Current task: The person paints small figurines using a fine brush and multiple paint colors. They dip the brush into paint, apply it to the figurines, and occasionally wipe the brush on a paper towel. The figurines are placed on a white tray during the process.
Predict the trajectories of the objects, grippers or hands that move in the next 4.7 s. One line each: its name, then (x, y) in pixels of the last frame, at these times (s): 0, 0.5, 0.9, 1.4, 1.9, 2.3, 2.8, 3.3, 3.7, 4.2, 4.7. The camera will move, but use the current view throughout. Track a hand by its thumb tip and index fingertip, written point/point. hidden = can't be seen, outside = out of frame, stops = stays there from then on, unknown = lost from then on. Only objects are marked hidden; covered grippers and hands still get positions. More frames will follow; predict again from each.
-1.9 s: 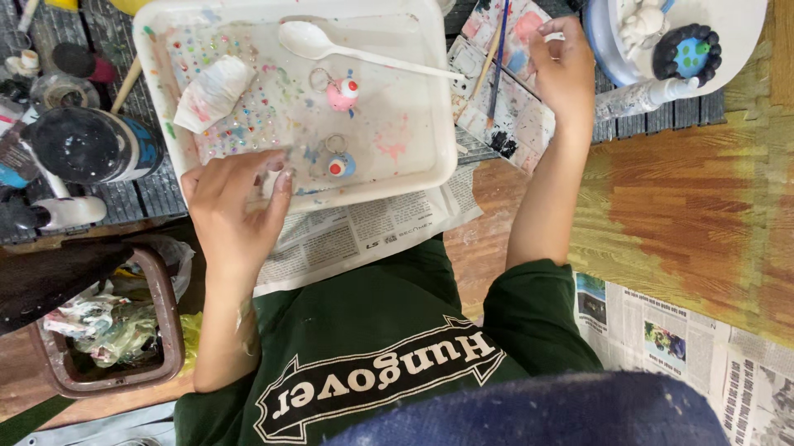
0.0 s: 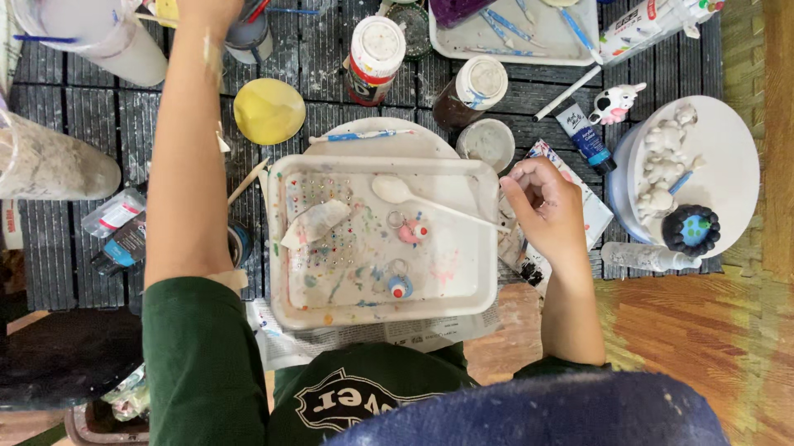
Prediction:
fine brush with light blue handle: hidden hidden hidden (392, 219) (384, 224) (588, 246) (630, 273) (627, 255) (632, 258) (565, 305) (470, 328)
right hand: (505, 182)/(514, 182) (503, 191)/(510, 193) (458, 216)/(468, 199) (361, 215)/(356, 210) (364, 225)/(366, 216) (576, 242)/(578, 238) (614, 258)/(609, 257) (615, 244)/(612, 241) (621, 248)/(617, 243) (545, 296)/(542, 291) (442, 310)/(457, 309)

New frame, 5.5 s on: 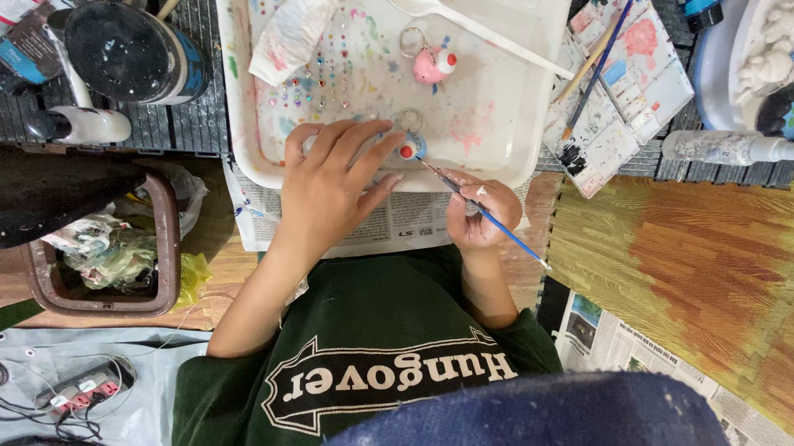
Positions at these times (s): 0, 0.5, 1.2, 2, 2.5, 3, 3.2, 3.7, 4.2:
fine brush with light blue handle: (481, 212) (482, 212) (482, 212) (482, 209) (485, 209) (485, 209) (485, 209) (498, 200) (588, 170)
left hand: (394, 176)/(396, 133) (395, 175)/(395, 132) (393, 177)/(394, 133) (393, 176)/(389, 130) (394, 175)/(388, 127) (394, 175)/(387, 128) (393, 175)/(387, 127) (393, 176)/(386, 126) (273, 139)/(264, 133)
right hand: (457, 186)/(470, 188) (457, 188)/(470, 189) (457, 188)/(471, 187) (457, 187)/(470, 186) (459, 187)/(472, 186) (458, 187)/(470, 185) (458, 188)/(469, 186) (474, 189)/(496, 182) (575, 145)/(572, 135)

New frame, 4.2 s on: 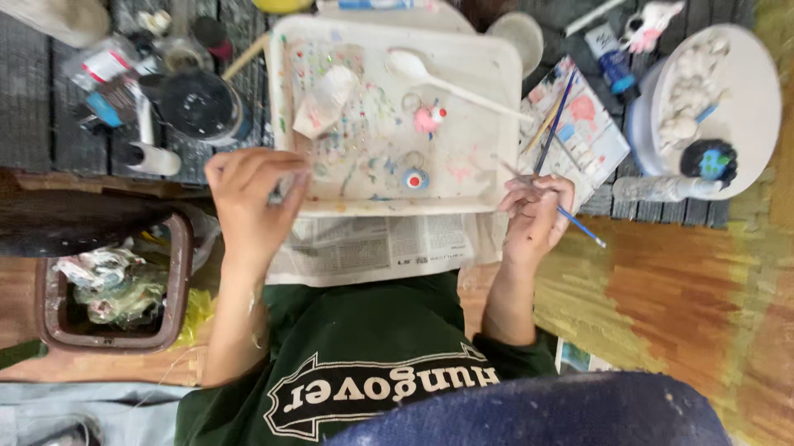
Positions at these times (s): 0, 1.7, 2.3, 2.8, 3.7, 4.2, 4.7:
left hand: (304, 177)/(299, 171) (247, 97)/(234, 85) (236, 90)/(232, 95) (244, 94)/(237, 100) (268, 147)/(287, 134) (381, 191)/(385, 179) (396, 203)/(411, 185)
right hand: (542, 186)/(539, 179) outside (474, 182)/(477, 171) (466, 179)/(468, 171) (467, 186)/(469, 178) (458, 183)/(461, 177) (459, 187)/(461, 180)

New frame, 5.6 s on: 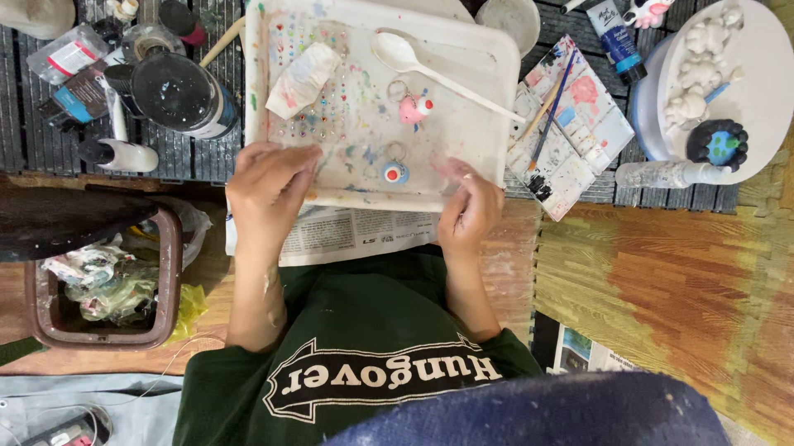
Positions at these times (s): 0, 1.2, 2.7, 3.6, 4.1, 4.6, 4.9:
left hand: (312, 159)/(310, 152) (318, 161)/(312, 158) (326, 164)/(313, 169) (377, 199)/(360, 138) (403, 208)/(398, 154) (281, 160)/(279, 141) (250, 147)/(249, 140)
right hand: (463, 184)/(461, 170) (417, 149)/(418, 141) (526, 167)/(513, 173) (445, 162)/(437, 137) (419, 172)/(433, 106) (499, 103)/(505, 80) (535, 83)/(540, 70)

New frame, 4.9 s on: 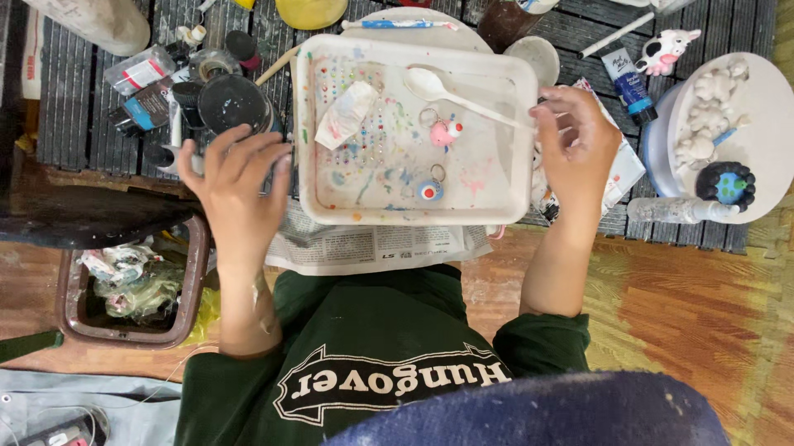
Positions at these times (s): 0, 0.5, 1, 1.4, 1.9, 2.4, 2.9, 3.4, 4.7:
flat brush with dark blue handle: (569, 128) (569, 128) (569, 128) (621, 139) (647, 158) (652, 169) (652, 172) (654, 184) (526, 208)
left hand: (284, 162)/(284, 155) (282, 181)/(271, 169) (275, 183)/(262, 164) (272, 185)/(257, 163) (310, 189)/(301, 167) (305, 189)/(300, 171) (306, 185)/(302, 170) (310, 184)/(302, 170) (328, 197)/(319, 179)
right hand: (544, 110)/(549, 98) (577, 161)/(584, 156) (552, 146)/(574, 143) (591, 146)/(604, 128) (591, 163)/(603, 161) (598, 170)/(608, 171) (589, 169)/(599, 175) (582, 178)/(595, 187) (515, 227)/(512, 220)

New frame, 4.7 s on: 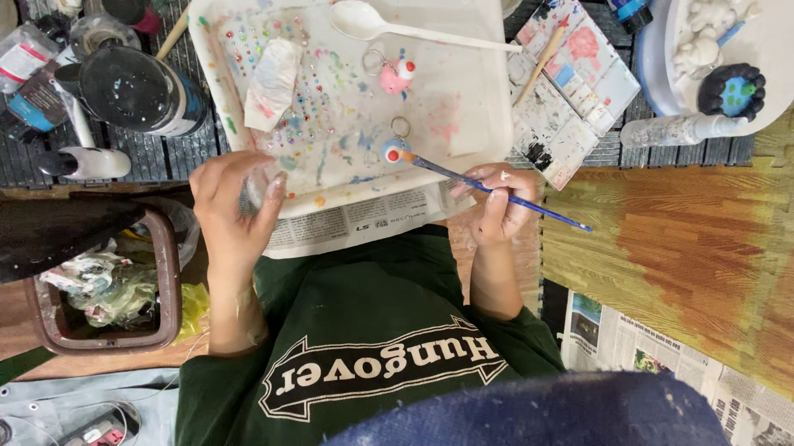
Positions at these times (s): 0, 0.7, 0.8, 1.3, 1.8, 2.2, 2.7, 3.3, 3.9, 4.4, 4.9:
flat brush with dark blue handle: (496, 193) (496, 190) (493, 192) (500, 178) (494, 185) (486, 194) (501, 180) (489, 188) (498, 176) (497, 164) (501, 125)
right hand: (500, 189)/(496, 180) (495, 187)/(496, 177) (490, 190)/(493, 178) (499, 174)/(496, 167) (496, 180)/(494, 173) (483, 186)/(482, 180) (498, 177)/(498, 168) (491, 183)/(494, 174) (501, 174)/(497, 167) (496, 152)/(489, 151) (493, 114)/(483, 115)

